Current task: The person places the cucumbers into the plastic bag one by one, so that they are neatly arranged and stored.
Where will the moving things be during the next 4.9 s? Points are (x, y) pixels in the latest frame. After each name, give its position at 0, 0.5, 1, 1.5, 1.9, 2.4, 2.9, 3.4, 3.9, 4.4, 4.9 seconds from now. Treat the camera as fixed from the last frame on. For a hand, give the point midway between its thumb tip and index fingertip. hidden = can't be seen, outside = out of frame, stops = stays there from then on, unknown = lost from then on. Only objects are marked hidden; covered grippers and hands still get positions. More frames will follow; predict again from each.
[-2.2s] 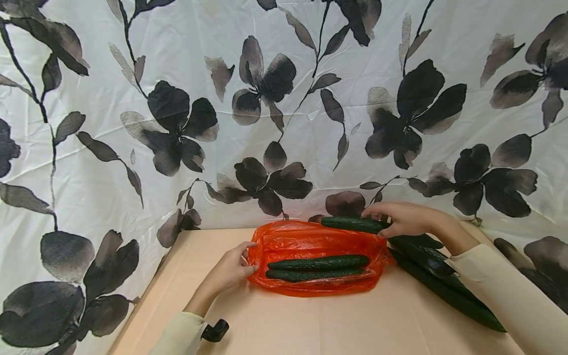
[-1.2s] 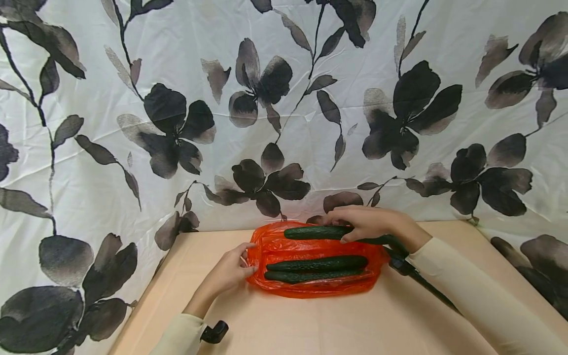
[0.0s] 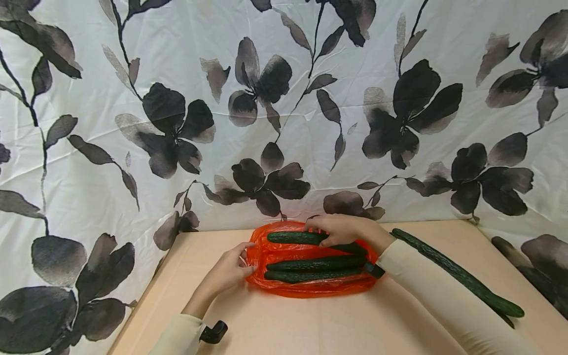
slender dark green cucumber: (318, 239) (315, 244) (316, 249) stops
right hand: (309, 242) (306, 246) (307, 253) (306, 252) (306, 254) (307, 255) (324, 251) (350, 239) (372, 227) (392, 225) (407, 231)

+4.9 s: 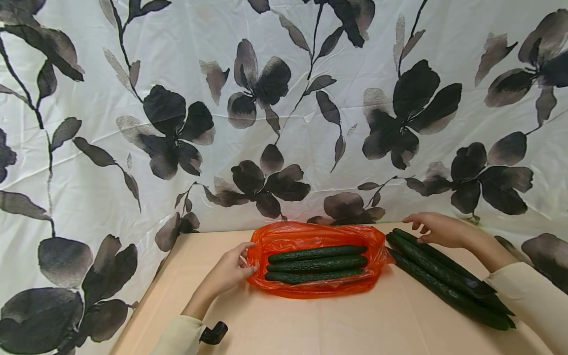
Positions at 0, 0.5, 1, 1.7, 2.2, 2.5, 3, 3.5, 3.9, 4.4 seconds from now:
curved dark green cucumber: (442, 256) (442, 256) (442, 256) (442, 256) (446, 256) (448, 252) (450, 250) (440, 246) (422, 241) (401, 236)
right hand: (409, 235) (420, 242) (428, 249) (435, 254) (438, 253) (438, 250) (436, 245) (423, 242) (410, 240) (393, 236)

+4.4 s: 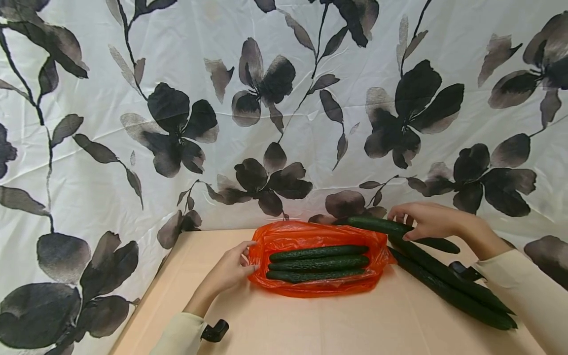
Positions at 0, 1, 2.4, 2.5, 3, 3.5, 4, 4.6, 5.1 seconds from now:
curved dark green cucumber: (405, 232) (362, 226) (333, 233) (331, 235) (321, 241) (319, 240) stops
right hand: (394, 232) (355, 226) (323, 234) (323, 237) (315, 242) (314, 242) (310, 241) (312, 242) (326, 240)

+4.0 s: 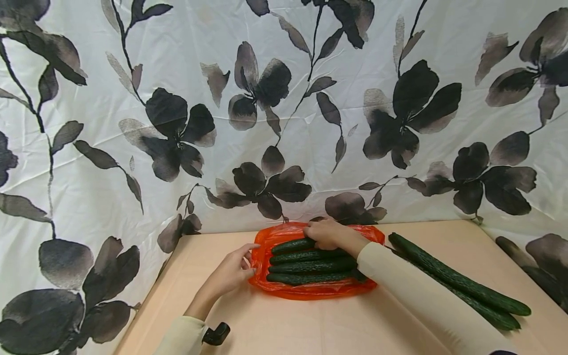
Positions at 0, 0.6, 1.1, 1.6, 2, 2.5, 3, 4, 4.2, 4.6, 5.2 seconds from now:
right hand: (309, 244) (312, 245) (325, 243) (346, 243) (366, 241) (394, 245) (415, 255) (423, 267) (424, 269) (428, 271) (432, 272)

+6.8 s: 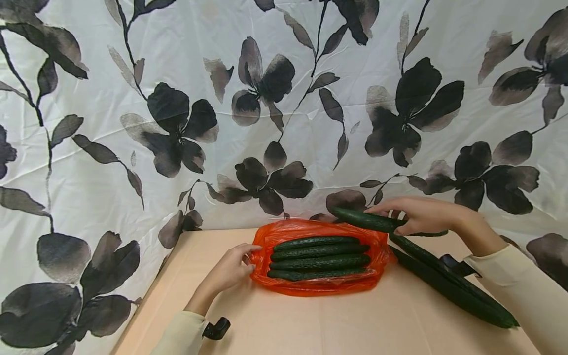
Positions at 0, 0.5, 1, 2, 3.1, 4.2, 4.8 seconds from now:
thick dark green cucumber: (390, 225) (353, 231) (329, 242) (322, 260) (321, 265) stops
right hand: (380, 224) (351, 231) (324, 240) (314, 263) (334, 260) (398, 249) (418, 249)

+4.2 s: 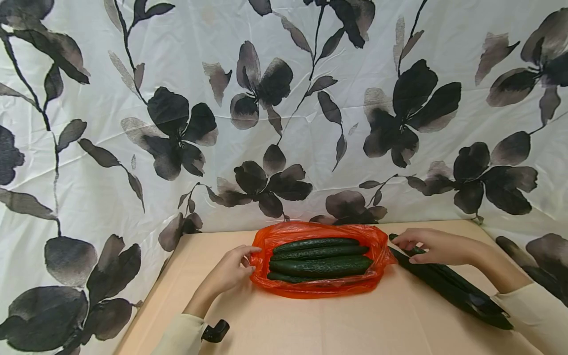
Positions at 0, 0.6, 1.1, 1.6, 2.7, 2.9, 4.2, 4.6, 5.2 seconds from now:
long thin dark green cucumber: (450, 275) (450, 275) (450, 275) (449, 279) (418, 239) (400, 234) (321, 241) (314, 242) (317, 252)
right hand: (398, 255) (419, 255) (426, 260) (429, 266) (399, 235) (385, 232) (315, 241) (308, 240) (310, 253)

